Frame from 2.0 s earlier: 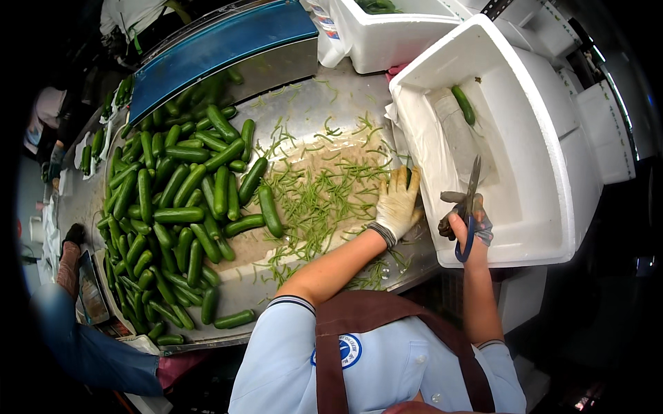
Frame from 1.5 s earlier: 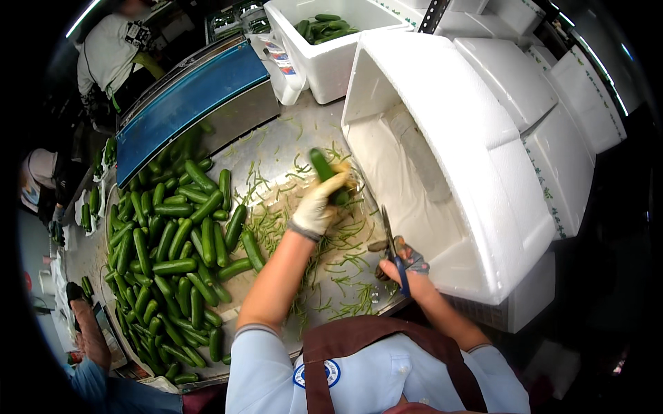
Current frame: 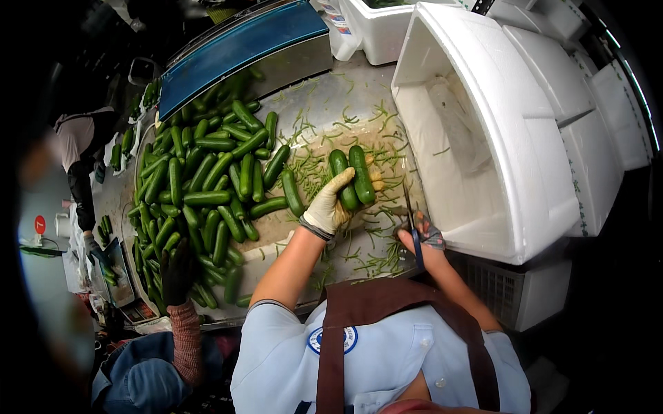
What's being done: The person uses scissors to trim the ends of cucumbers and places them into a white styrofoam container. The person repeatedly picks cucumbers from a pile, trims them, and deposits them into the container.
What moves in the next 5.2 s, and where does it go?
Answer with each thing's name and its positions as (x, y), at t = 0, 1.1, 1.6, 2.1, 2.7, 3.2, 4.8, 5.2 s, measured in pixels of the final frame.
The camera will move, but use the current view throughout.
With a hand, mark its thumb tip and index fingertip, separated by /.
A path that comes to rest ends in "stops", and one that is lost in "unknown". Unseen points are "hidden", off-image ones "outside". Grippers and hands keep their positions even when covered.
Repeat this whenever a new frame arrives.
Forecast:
blue-handled scissors: (413, 230) (397, 211) (369, 221) (387, 236) (386, 245) (392, 227) (386, 229) (376, 211)
dark green cucumber: (342, 178) (327, 235) (329, 237) (313, 242) (336, 238) (326, 235) hidden hidden
green cucumber: (362, 175) (340, 241) (342, 246) (328, 246) (347, 242) (336, 233) hidden hidden
left hand: (351, 169)/(366, 162) (344, 252)/(340, 211) (345, 256)/(344, 216) (329, 264)/(339, 223) (344, 259)/(348, 230) (311, 213)/(347, 211) (244, 211)/(258, 197) (328, 229)/(341, 217)
right hand: (398, 234)/(409, 227) (386, 211)/(394, 201) (367, 227)/(370, 221) (384, 252)/(389, 237) (380, 261)/(383, 237) (384, 243)/(397, 237) (380, 245)/(389, 221) (384, 228)/(391, 204)

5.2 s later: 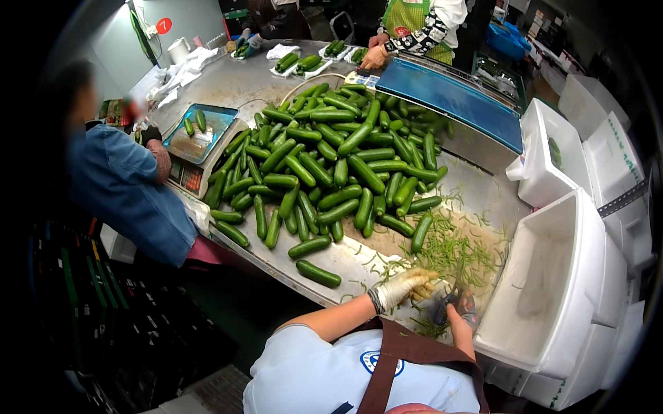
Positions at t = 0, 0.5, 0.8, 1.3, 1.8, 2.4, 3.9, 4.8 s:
blue-handled scissors: (455, 292) (423, 305) stops
light green cucumber: hidden hidden hidden (261, 121) (399, 205) (440, 238) hidden hidden
white paper liner: (513, 287) (513, 287) (513, 287) (513, 287) (513, 287) (513, 287) (513, 287) (518, 301)
left hand: (426, 277)/(434, 276) (360, 194)/(367, 188) (280, 141)/(279, 136) (269, 129)/(261, 133) (405, 211)/(406, 201) (444, 245)/(441, 239) (512, 291)/(514, 292) (524, 307)/(525, 300)
right hand: (449, 307)/(463, 296) (447, 306)/(449, 309) (430, 316)/(432, 314) (414, 322)/(415, 318) (432, 299)/(433, 296) (429, 306)/(431, 304) (557, 348)/(576, 333) (577, 343)/(587, 336)

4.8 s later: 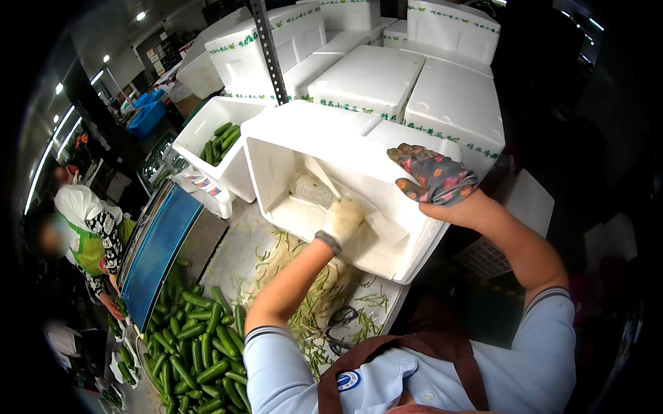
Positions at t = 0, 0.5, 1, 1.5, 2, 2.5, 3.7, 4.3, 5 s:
white styrofoam box: (347, 186) (344, 189) (339, 189) (343, 180) (347, 172) (483, 92) (591, 250) (557, 205) (546, 198)
white paper liner: (357, 219) (313, 226) (309, 227) (305, 250) (303, 254) (278, 253) (501, 171) stops
white styrofoam lid: (528, 205) (528, 205) (528, 205) (528, 205) (528, 205) (528, 205) (528, 205) (505, 223) (510, 224)
left hand: (363, 218)/(357, 214) (375, 199)/(376, 185) (356, 223)/(343, 222) (325, 251)/(301, 243) (306, 255)/(286, 250) (361, 248)/(368, 238) (521, 173)/(517, 167) (490, 223)/(478, 217) (498, 223)/(483, 218)
right hand: (406, 185)/(404, 158) (387, 225)/(383, 187) (394, 206)/(390, 174) (369, 215)/(369, 182) (396, 178)/(401, 143) (559, 192)/(562, 185) (581, 300)/(579, 303) (560, 235)/(563, 234) (522, 249)/(516, 259)

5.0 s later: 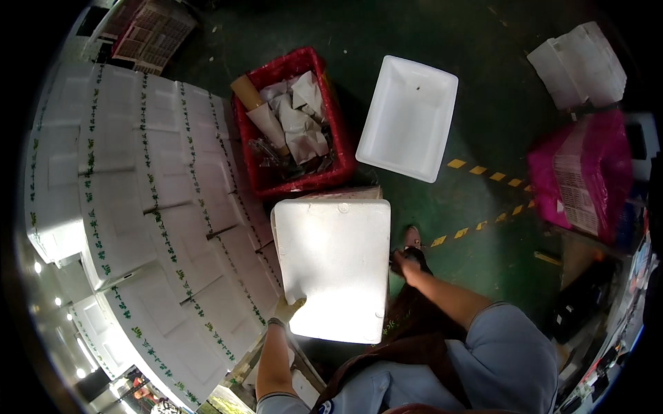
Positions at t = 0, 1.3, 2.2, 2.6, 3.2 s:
white styrofoam lid: (334, 269) (372, 256) (304, 361) hidden hidden
left hand: (306, 300)/(293, 290) (350, 294)/(324, 282) outside (212, 413)/(207, 409) (206, 374)/(199, 373)
right hand: (395, 251)/(398, 255) (447, 217)/(455, 215) (203, 321)/(199, 300) (153, 399)/(154, 400) (131, 360)/(129, 355)

